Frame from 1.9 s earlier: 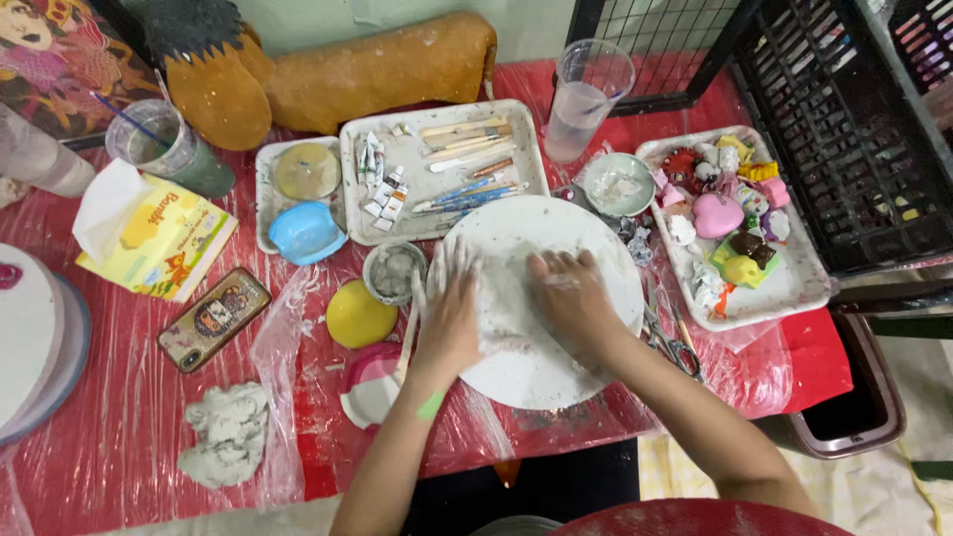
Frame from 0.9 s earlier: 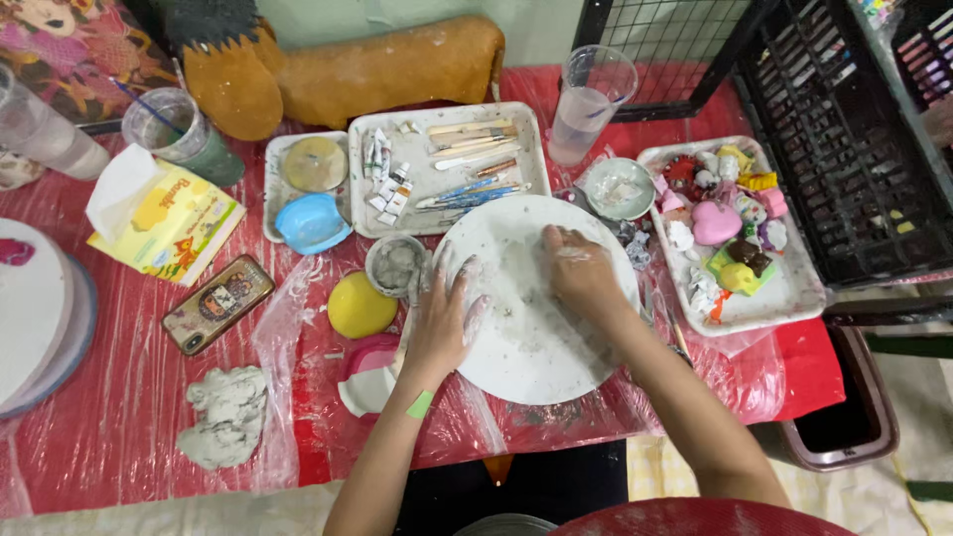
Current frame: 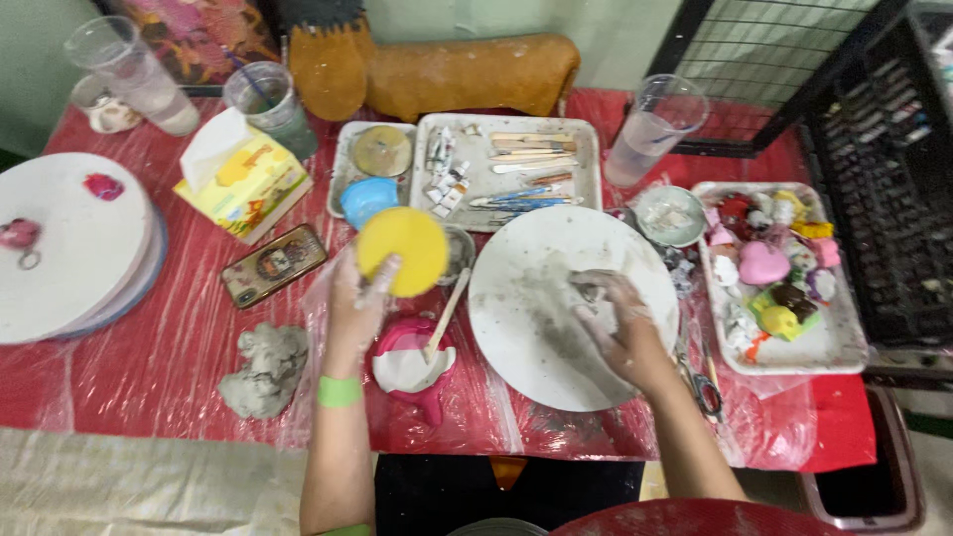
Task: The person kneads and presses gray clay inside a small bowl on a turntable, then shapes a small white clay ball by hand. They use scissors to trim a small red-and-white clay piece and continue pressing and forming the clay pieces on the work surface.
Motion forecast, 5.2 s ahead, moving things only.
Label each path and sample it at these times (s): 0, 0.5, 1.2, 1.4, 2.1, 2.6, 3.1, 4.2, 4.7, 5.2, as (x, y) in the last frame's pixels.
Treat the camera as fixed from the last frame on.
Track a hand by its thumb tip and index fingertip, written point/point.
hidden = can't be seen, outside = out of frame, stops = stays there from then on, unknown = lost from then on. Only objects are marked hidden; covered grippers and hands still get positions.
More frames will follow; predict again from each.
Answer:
round yellow sponge: (402, 250) (587, 299) (601, 284) (618, 259) (583, 278) (597, 261) hidden (617, 271) (619, 271) hidden
small gray clay piece: (587, 287) (568, 290) (541, 294) (534, 296) (538, 303) (560, 278) (567, 283) stops
left hand: (394, 257)/(383, 239) (570, 300)/(577, 268) (577, 295)/(569, 264) (558, 292)/(545, 264) (556, 306)/(550, 285) (573, 299)/(575, 276) (577, 295)/(577, 265) (572, 309)/(576, 270) (571, 298)/(575, 279) (574, 293)/(577, 270)
right hand: (575, 313)/(579, 278) (560, 321)/(574, 252) (634, 254)/(602, 237) (637, 220)/(622, 222) (607, 222)/(586, 253) (620, 222)/(595, 256) (613, 228)/(600, 274) (605, 233)/(600, 282) (601, 236)/(603, 283) (622, 216)/(607, 269)

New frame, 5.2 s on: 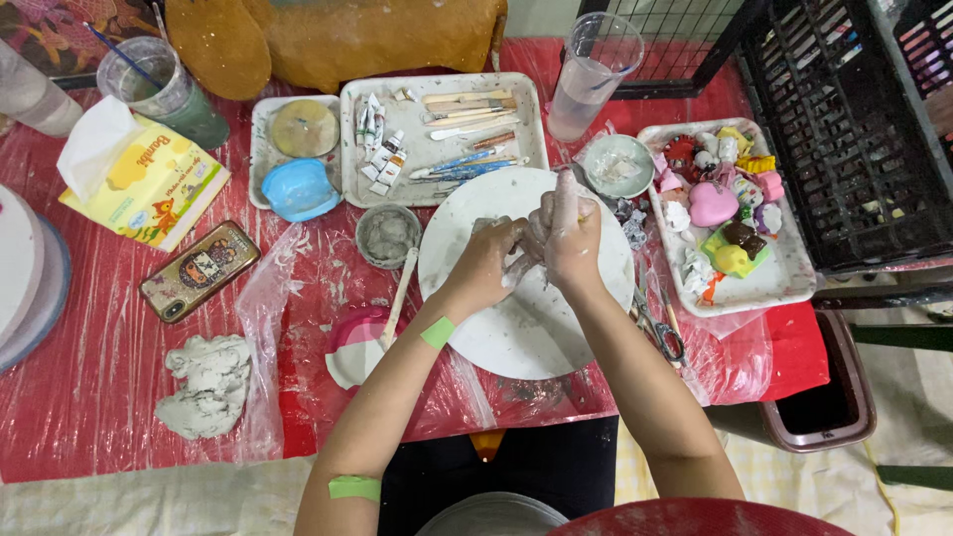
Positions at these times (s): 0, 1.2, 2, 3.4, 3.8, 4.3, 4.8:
round yellow sponge: hidden (308, 271) (327, 278) stops
small gray clay piece: (523, 250) (534, 254) hidden hidden hidden (553, 252) (550, 237)
left hand: (533, 257)/(533, 234) (328, 291)/(290, 273) (480, 254)/(473, 230) stops
right hand: (571, 173)/(563, 230) (537, 257)/(544, 239) (530, 255)/(534, 240) (512, 252)/(514, 241) (514, 299)/(513, 295) (557, 247)/(547, 248) (538, 243)/(552, 231)

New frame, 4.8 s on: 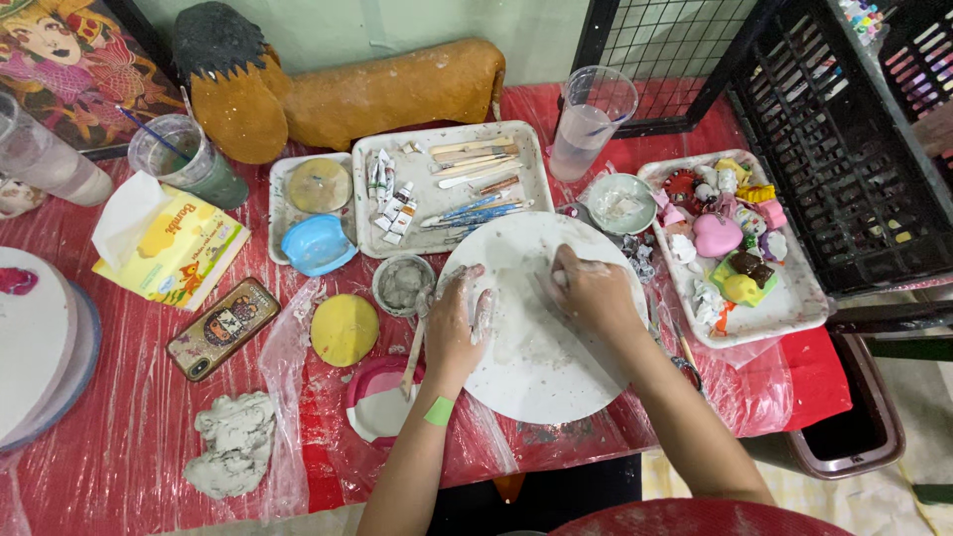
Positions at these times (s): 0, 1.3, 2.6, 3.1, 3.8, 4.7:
small gray clay piece: (560, 277) hidden hidden (542, 336) stops
large gray clay lump: (232, 444) (232, 444) (232, 444) (232, 444) (236, 452) (231, 468)
left hand: (486, 294)/(479, 271) (476, 293)/(466, 262) (416, 396)/(378, 346) (386, 379)/(354, 341) (295, 398)/(221, 385) (125, 497)/(115, 457)
right hand: (548, 280)/(561, 268) (528, 305)/(516, 269) (515, 349)/(519, 299) (422, 430)/(408, 399) (193, 425)/(216, 402) (215, 494)/(204, 377)

